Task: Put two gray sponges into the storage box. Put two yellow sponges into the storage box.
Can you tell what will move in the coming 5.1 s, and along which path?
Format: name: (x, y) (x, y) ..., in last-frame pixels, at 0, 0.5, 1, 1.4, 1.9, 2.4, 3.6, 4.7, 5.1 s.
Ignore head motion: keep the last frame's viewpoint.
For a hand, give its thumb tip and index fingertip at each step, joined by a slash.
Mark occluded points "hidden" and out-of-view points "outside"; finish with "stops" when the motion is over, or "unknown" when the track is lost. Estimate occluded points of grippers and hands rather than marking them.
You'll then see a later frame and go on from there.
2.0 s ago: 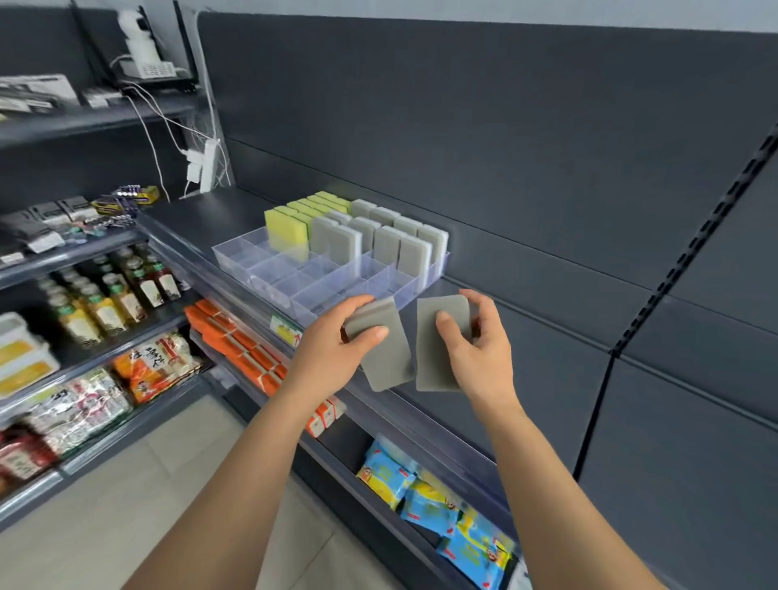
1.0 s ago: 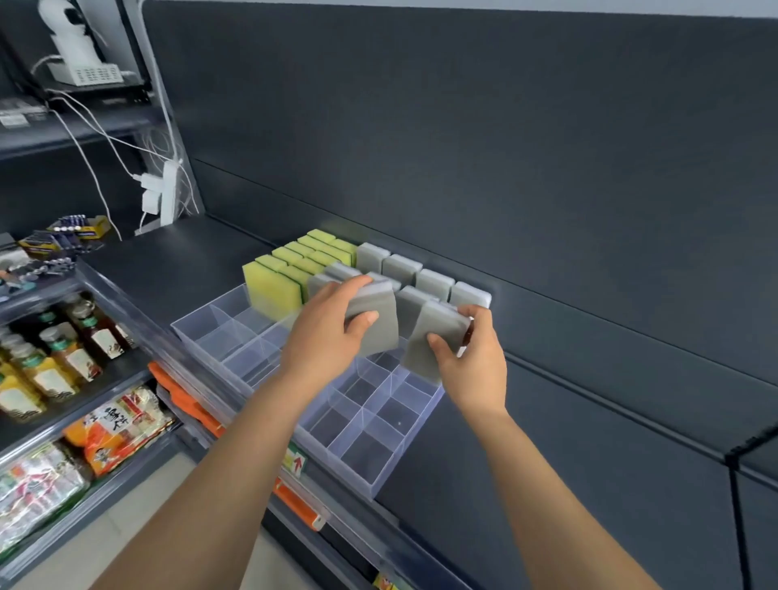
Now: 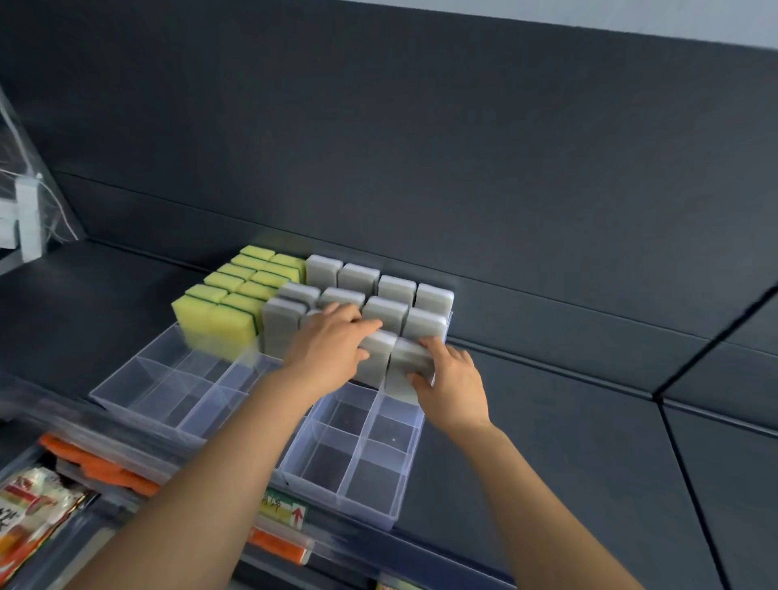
left hand: (366, 351)/(378, 320) (360, 352)/(371, 325) (368, 371)/(377, 333) (438, 421)/(449, 392) (631, 503)/(641, 482) outside outside outside outside
right hand: (412, 370)/(420, 338) (412, 377)/(410, 344) (425, 382)/(442, 353) (503, 443)/(528, 410) (752, 587)/(771, 556) outside outside outside outside

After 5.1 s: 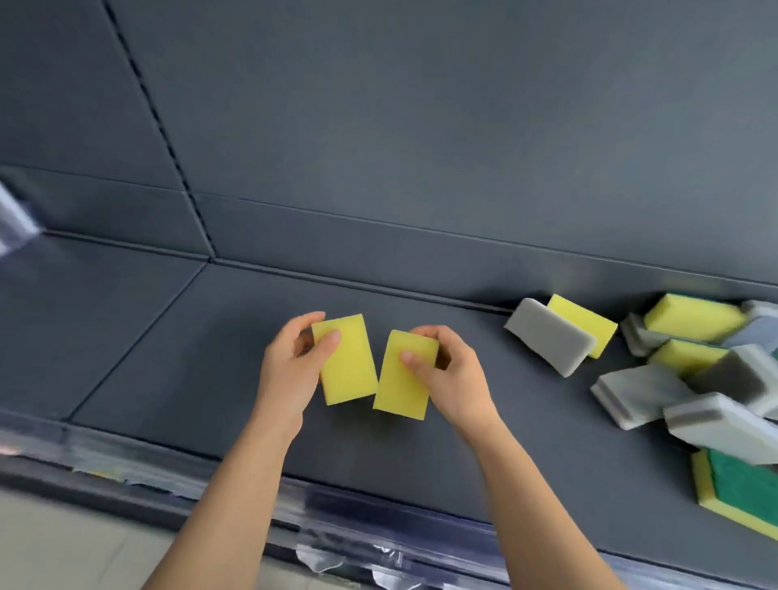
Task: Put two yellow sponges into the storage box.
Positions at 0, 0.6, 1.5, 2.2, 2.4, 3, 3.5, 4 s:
yellow sponge: (345, 359) outside outside outside outside outside outside outside
yellow sponge: (406, 375) (65, 406) outside outside outside outside outside outside
left hand: (335, 332)/(329, 315) outside outside outside outside outside outside outside
right hand: (402, 351)/(410, 339) (62, 378)/(71, 360) outside outside outside outside outside outside

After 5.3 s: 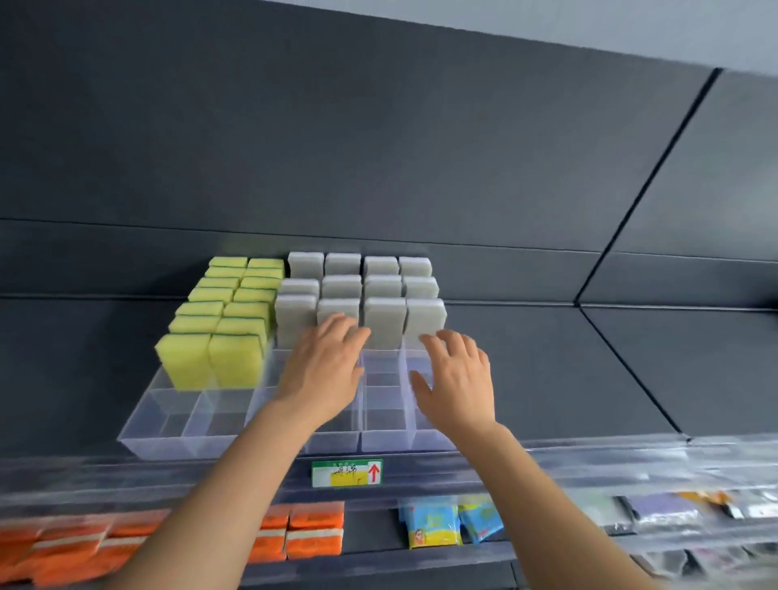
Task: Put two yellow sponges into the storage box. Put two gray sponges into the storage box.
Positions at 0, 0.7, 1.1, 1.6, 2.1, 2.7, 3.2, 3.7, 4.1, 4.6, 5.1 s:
gray sponge: hidden outside outside outside outside outside outside outside outside outside (745, 456)
gray sponge: hidden outside outside outside outside outside outside outside outside outside (760, 420)
left hand: (359, 368)/(362, 329) (626, 428)/(625, 398) (745, 419)/(744, 393) outside outside outside outside outside outside outside (745, 434)/(719, 413)
right hand: (415, 386)/(426, 351) (696, 454)/(703, 428) outside outside outside outside outside outside outside outside (754, 398)/(731, 362)

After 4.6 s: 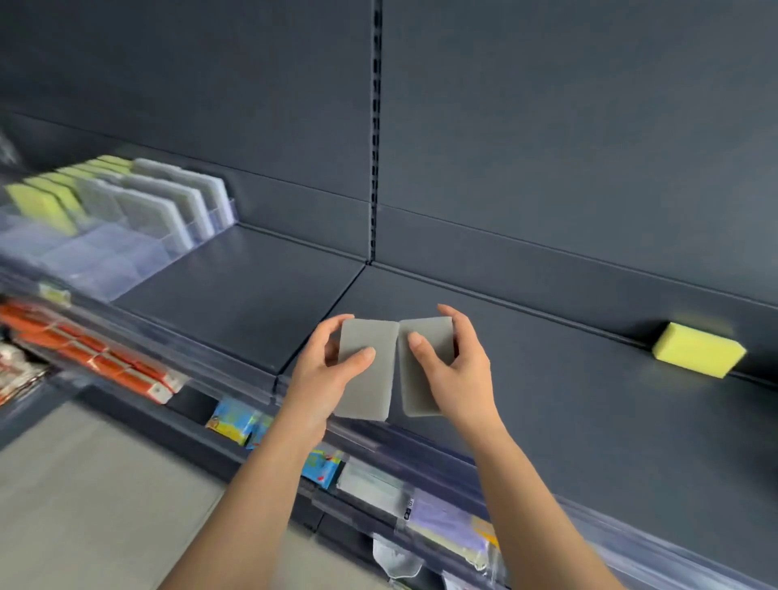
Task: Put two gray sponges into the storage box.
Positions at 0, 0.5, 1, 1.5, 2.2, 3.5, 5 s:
gray sponge: (366, 370) (167, 352) (41, 311) (31, 238) outside (45, 204) (21, 197)
gray sponge: (427, 366) (231, 343) (106, 299) (85, 227) (44, 183) (63, 210) (56, 209)
left hand: (370, 350)/(356, 317) (180, 332)/(167, 304) (60, 294)/(42, 265) (42, 227)/(31, 199) (14, 192)/outside (59, 209)/(68, 188) (159, 288)/(173, 272)
right hand: (415, 335)/(435, 306) (224, 313)/(252, 285) (101, 271)/(139, 246) (82, 207)/(114, 189) (64, 186)/(77, 169) (87, 220)/(100, 201) (193, 312)/(219, 294)

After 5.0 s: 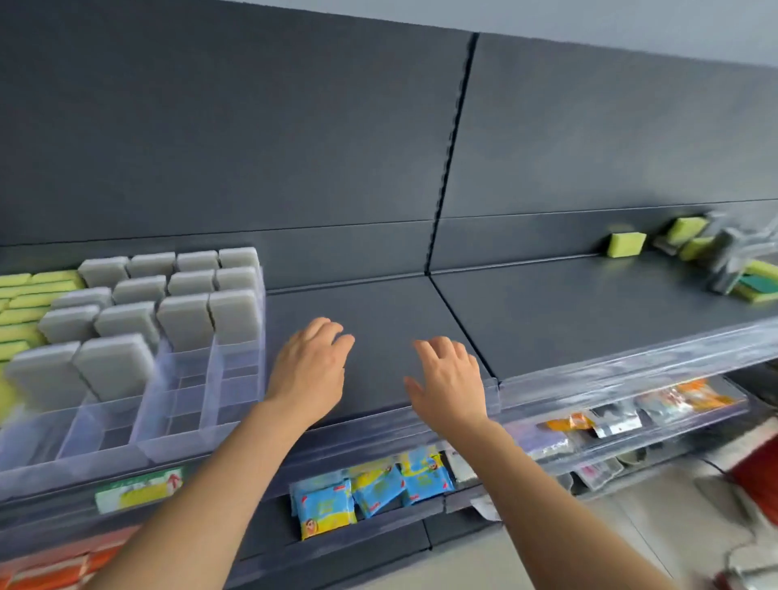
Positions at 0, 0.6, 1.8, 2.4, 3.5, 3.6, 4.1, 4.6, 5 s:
gray sponge: (726, 249) (726, 249) (726, 249) (731, 238) (642, 264) (629, 274) (564, 352) (456, 397) (311, 376)
gray sponge: (729, 275) (729, 275) (729, 275) (730, 270) (693, 255) (682, 261) (605, 321) (501, 357) (369, 338)
left hand: (328, 383)/(339, 356) (522, 371)/(536, 354) (703, 270)/(705, 260) (706, 237)/(744, 225) (630, 251)/(629, 243) (618, 263)/(614, 255) (554, 337)/(539, 326) (441, 388)/(423, 364) (289, 369)/(267, 335)
right hand: (408, 375)/(417, 346) (609, 381)/(616, 354) (731, 291)/(735, 267) (735, 286)/(723, 264) (688, 246)/(677, 228) (676, 251)/(664, 234) (593, 307)/(587, 286) (488, 340)/(481, 319) (358, 318)/(357, 295)

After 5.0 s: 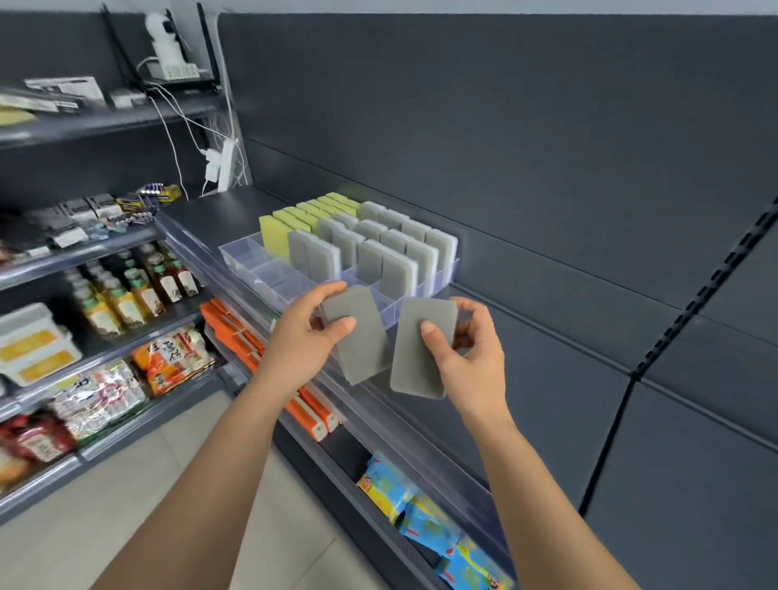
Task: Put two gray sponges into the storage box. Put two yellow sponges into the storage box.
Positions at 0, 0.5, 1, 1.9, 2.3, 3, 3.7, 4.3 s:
gray sponge: (357, 333) (329, 258) (317, 239) (335, 258) (342, 277) (343, 276) (343, 276) hidden
gray sponge: (423, 347) (381, 271) (367, 287) (371, 297) (370, 294) (374, 295) (374, 295) hidden
left hand: (351, 317)/(349, 280) (328, 254)/(327, 224) (323, 238)/(329, 210) (341, 257)/(357, 238) (345, 278)/(359, 260) (342, 283)/(357, 259) (428, 413)/(449, 393) outside
right hand: (427, 323)/(445, 305) (384, 264)/(408, 245) (373, 292)/(384, 267) (374, 299)/(390, 280) (372, 296)/(387, 277) (367, 301)/(390, 278) (500, 485)/(552, 473) outside

